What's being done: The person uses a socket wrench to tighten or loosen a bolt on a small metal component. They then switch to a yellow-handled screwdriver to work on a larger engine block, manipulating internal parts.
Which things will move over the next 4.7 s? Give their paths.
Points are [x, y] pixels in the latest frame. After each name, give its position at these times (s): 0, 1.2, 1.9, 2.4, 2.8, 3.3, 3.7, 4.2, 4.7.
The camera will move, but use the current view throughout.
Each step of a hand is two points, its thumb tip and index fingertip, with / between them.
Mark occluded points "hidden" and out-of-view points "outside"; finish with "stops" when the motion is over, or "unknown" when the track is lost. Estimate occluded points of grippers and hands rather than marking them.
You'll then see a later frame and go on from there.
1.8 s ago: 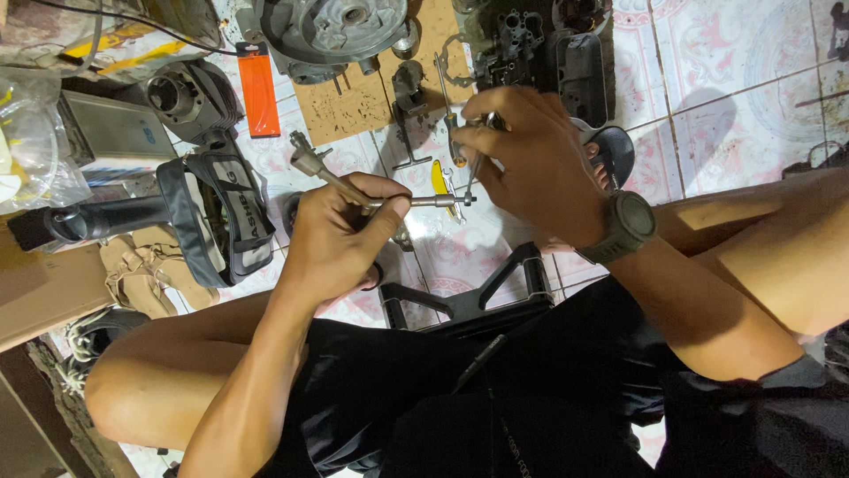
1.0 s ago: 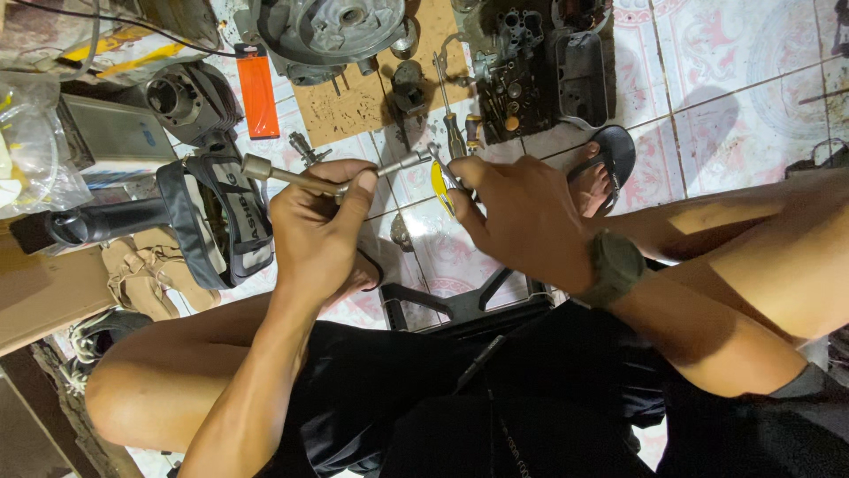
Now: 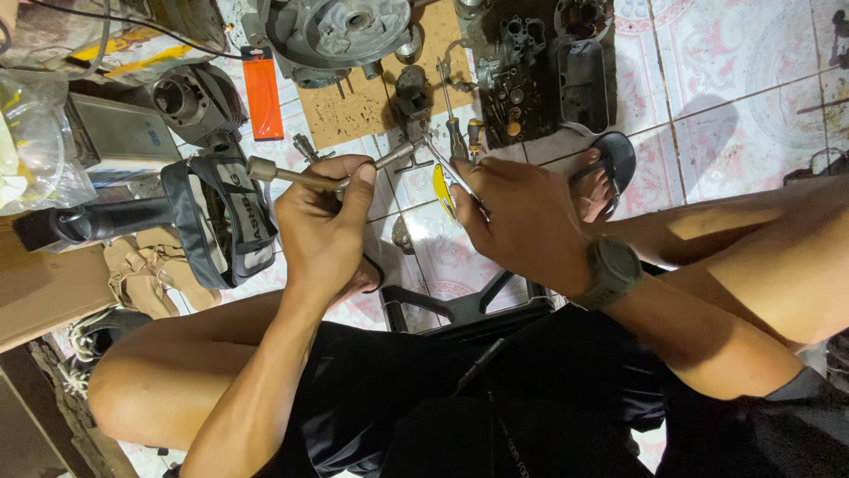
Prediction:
Y-shaped metal socket wrench: [338, 186] [337, 183] [372, 209] [339, 187] [347, 193] [366, 204] [339, 185] [370, 208] [346, 188]
small silver spanner: [454, 177] [447, 160] [477, 169] [450, 160] [469, 175] [473, 168] [450, 156] [475, 177] [455, 159]
left hand: [369, 172]/[368, 167] [365, 170]/[361, 162] [404, 208]/[379, 245] [370, 174]/[366, 166] [378, 191]/[380, 181] [396, 202]/[400, 198] [365, 170]/[362, 165] [401, 211]/[402, 207] [375, 177]/[374, 174]
right hand: [459, 192]/[456, 159] [466, 176]/[457, 142] [489, 133]/[485, 134] [458, 175]/[458, 144] [458, 175]/[462, 174] [490, 134]/[480, 135] [471, 168]/[461, 145] [473, 150]/[469, 142] [485, 144]/[465, 132]

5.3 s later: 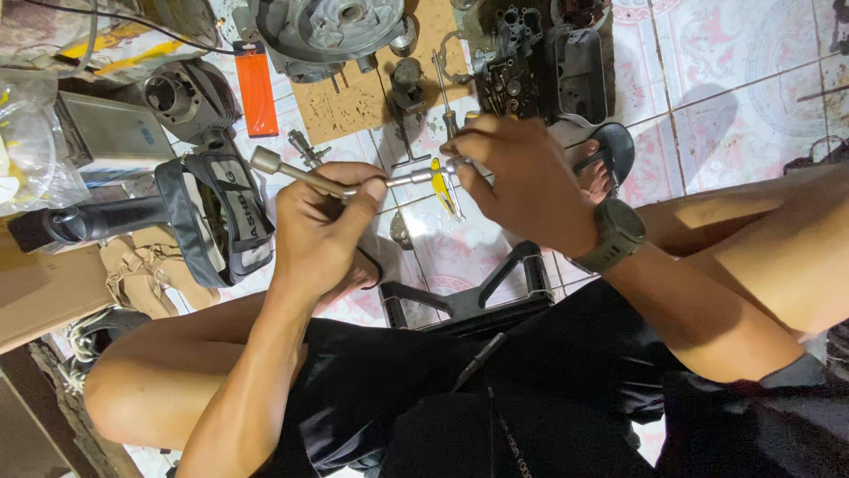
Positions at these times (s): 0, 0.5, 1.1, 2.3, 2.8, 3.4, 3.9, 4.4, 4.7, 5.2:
small silver spanner: [470, 165] [465, 154] [462, 171] [465, 168] [466, 165] [452, 162] [455, 161] [466, 138] [472, 137] [479, 143]
left hand: [379, 191]/[382, 180] [382, 181]/[382, 181] [371, 181]/[377, 177] [377, 182]/[379, 179] [392, 199]/[395, 203] [364, 167]/[362, 162] [376, 174]/[373, 169] [381, 179]/[382, 176] [386, 183]/[386, 180] [387, 184]/[387, 181]
right hand: [462, 161]/[454, 156] [480, 129]/[464, 130] [452, 172]/[463, 175] [455, 168]/[463, 167] [479, 113]/[480, 133] [459, 175]/[456, 152] [452, 186]/[454, 175] [453, 150]/[477, 173] [457, 145]/[471, 194] [463, 165]/[458, 161]

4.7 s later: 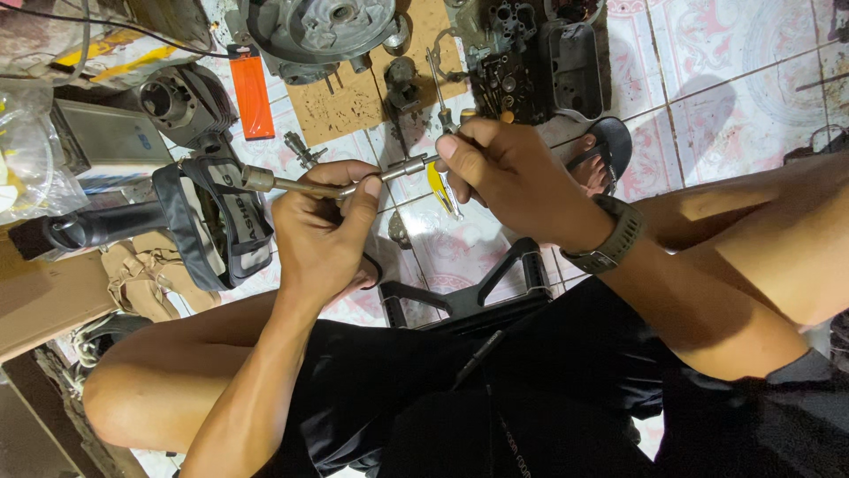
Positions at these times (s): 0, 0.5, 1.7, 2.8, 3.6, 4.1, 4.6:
right hand: [442, 143]/[458, 191] [447, 162]/[445, 158] [439, 158]/[483, 187] [444, 167]/[446, 165] [437, 157]/[481, 191] [445, 168]/[466, 171] [443, 160]/[500, 174]

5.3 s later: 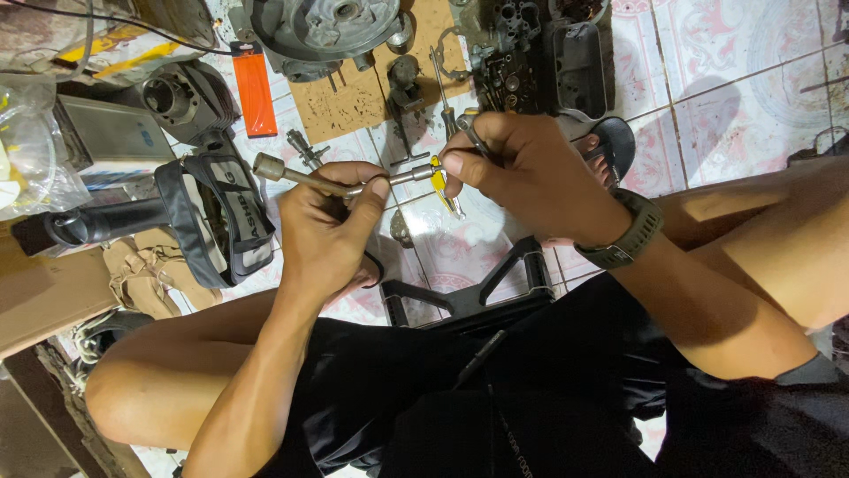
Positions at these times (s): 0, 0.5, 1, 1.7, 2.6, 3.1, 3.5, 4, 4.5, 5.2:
Y-shaped metal socket wrench: [348, 191] [342, 188] [341, 177] [385, 150] [395, 148] [393, 146] [391, 146] [385, 147] [386, 148] [368, 130]
small silver spanner: [478, 141] [486, 134] [532, 58] [529, 101] [523, 67] [513, 59] [508, 58] [512, 60] [510, 62] [453, 63]
left hand: [382, 183]/[382, 180] [374, 180]/[378, 177] [371, 164]/[375, 164] [409, 145]/[413, 143] [414, 145]/[419, 140] [415, 142]/[415, 140] [415, 142]/[417, 144] [409, 144]/[409, 143] [407, 145]/[411, 143] [377, 134]/[380, 126]
right hand: [448, 159]/[465, 179] [458, 159]/[457, 153] [511, 70]/[534, 90] [526, 113]/[535, 115] [521, 71]/[527, 82] [515, 61]/[515, 60] [511, 61]/[510, 53] [513, 59]/[509, 53] [511, 70]/[509, 60] [447, 66]/[439, 57]

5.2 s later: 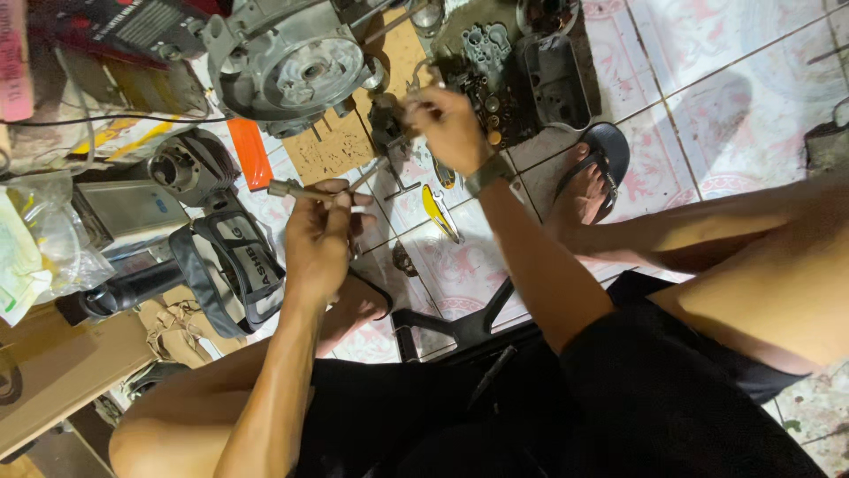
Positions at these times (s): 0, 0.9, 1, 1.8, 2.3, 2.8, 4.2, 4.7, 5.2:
Y-shaped metal socket wrench: [334, 197] [485, 150] [487, 160] [498, 182] [417, 174] [419, 181] [416, 175] stops
small silver spanner: [418, 109] hidden hidden hidden hidden hidden hidden hidden [426, 197]
left hand: [343, 199]/[346, 190] [310, 216]/[305, 197] [301, 221]/[298, 202] [295, 228]/[293, 208] [23, 287]/[37, 250] outside/[9, 381] [149, 392]/[129, 335] outside/[13, 304] outside
right hand: [412, 112]/[403, 106] [494, 152]/[491, 151] [512, 162]/[512, 159] [516, 187]/[516, 176] [430, 192]/[431, 167] [426, 201]/[433, 181] [414, 214]/[414, 199] [414, 202]/[421, 194] [425, 220]/[441, 223]

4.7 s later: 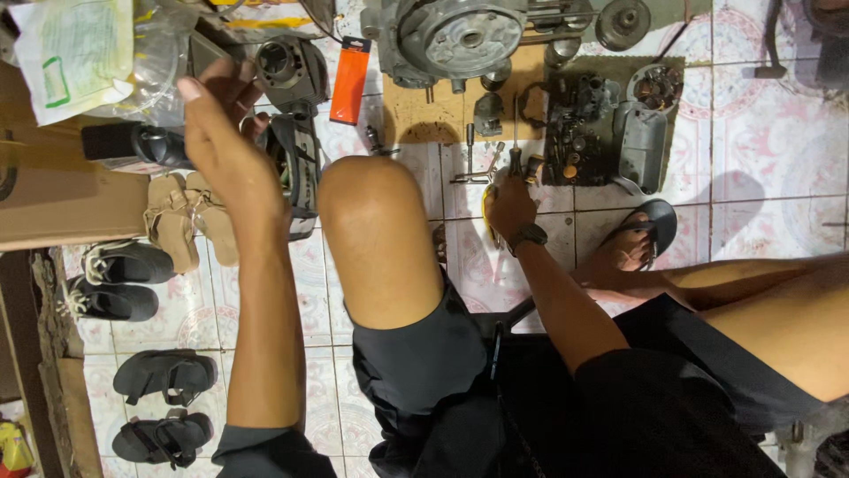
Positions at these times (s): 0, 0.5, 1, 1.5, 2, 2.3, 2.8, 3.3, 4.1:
small silver spanner: hidden [505, 188] [504, 180] [511, 185] [520, 188] stops
left hand: [186, 92]/[233, 63] outside [383, 51]/[394, 42] [408, 54]/[419, 55] [408, 47]/[426, 51] [408, 48]/[424, 53] [410, 57]/[428, 64] [358, 48]/[402, 53] [364, 45]/[408, 57]
right hand: [491, 191]/[498, 187] [489, 212]/[499, 222] [484, 220]/[494, 206] [483, 224]/[492, 215] [489, 213]/[493, 217] [486, 218]/[489, 218] [480, 234]/[484, 211] [482, 237]/[487, 215] [481, 232]/[489, 207]

